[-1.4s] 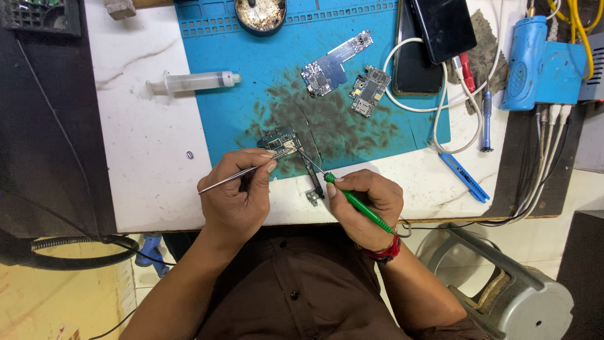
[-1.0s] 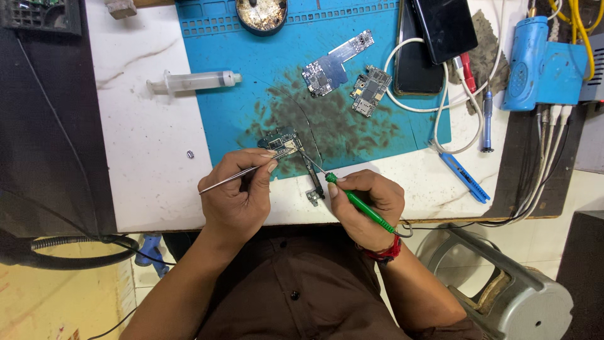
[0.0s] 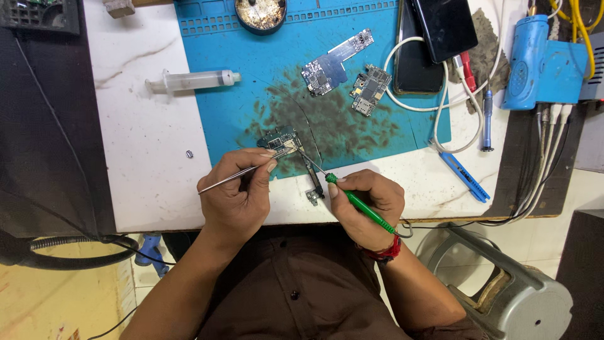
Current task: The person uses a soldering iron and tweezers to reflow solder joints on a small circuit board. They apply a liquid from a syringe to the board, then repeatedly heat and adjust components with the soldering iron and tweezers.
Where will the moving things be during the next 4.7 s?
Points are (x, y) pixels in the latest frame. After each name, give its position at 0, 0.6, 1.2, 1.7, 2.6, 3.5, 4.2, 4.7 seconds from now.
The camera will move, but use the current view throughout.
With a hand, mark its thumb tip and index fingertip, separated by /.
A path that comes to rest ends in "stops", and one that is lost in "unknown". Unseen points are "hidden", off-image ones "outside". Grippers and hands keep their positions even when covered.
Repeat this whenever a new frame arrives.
green-handled soldering iron: (352, 196) (352, 198) (350, 198) (352, 198) (352, 199) (391, 181) stops
metal tweezers: (241, 173) (241, 173) (241, 173) (241, 173) (241, 173) (290, 167) hidden hidden
green circuit board with long narrow arm: (287, 144) (287, 144) (287, 144) (287, 144) (287, 144) (299, 151) (289, 156) (300, 156)
left hand: (271, 162)/(263, 159) (271, 162)/(263, 159) (271, 161)/(264, 159) (271, 162)/(264, 160) (271, 162)/(263, 159) (294, 171)/(286, 168) (297, 176)/(274, 149) (309, 187)/(282, 176)
right hand: (334, 187)/(341, 184) (334, 189)/(341, 185) (333, 189)/(341, 185) (335, 187)/(343, 185) (336, 189)/(342, 187) (368, 184)/(378, 165) (373, 183)/(380, 166) (380, 181)/(381, 164)

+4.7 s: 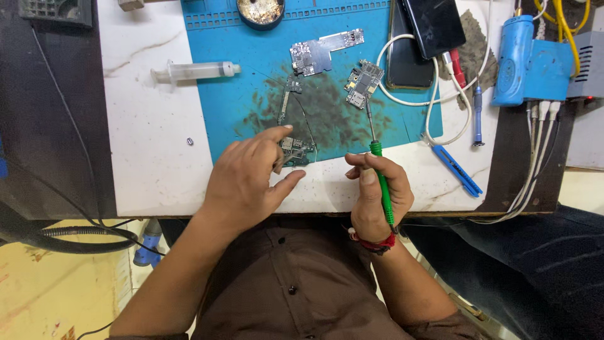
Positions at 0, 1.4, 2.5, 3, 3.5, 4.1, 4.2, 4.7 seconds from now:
green-handled soldering iron: (379, 170) (347, 185) (341, 193) (340, 194) (336, 193) stops
left hand: (300, 177)/(274, 165) (261, 158)/(262, 143) (268, 157)/(267, 150) stops
right hand: (369, 172)/(370, 157) (336, 178)/(333, 164) (323, 181)/(329, 178) (322, 181)/(328, 177) stops

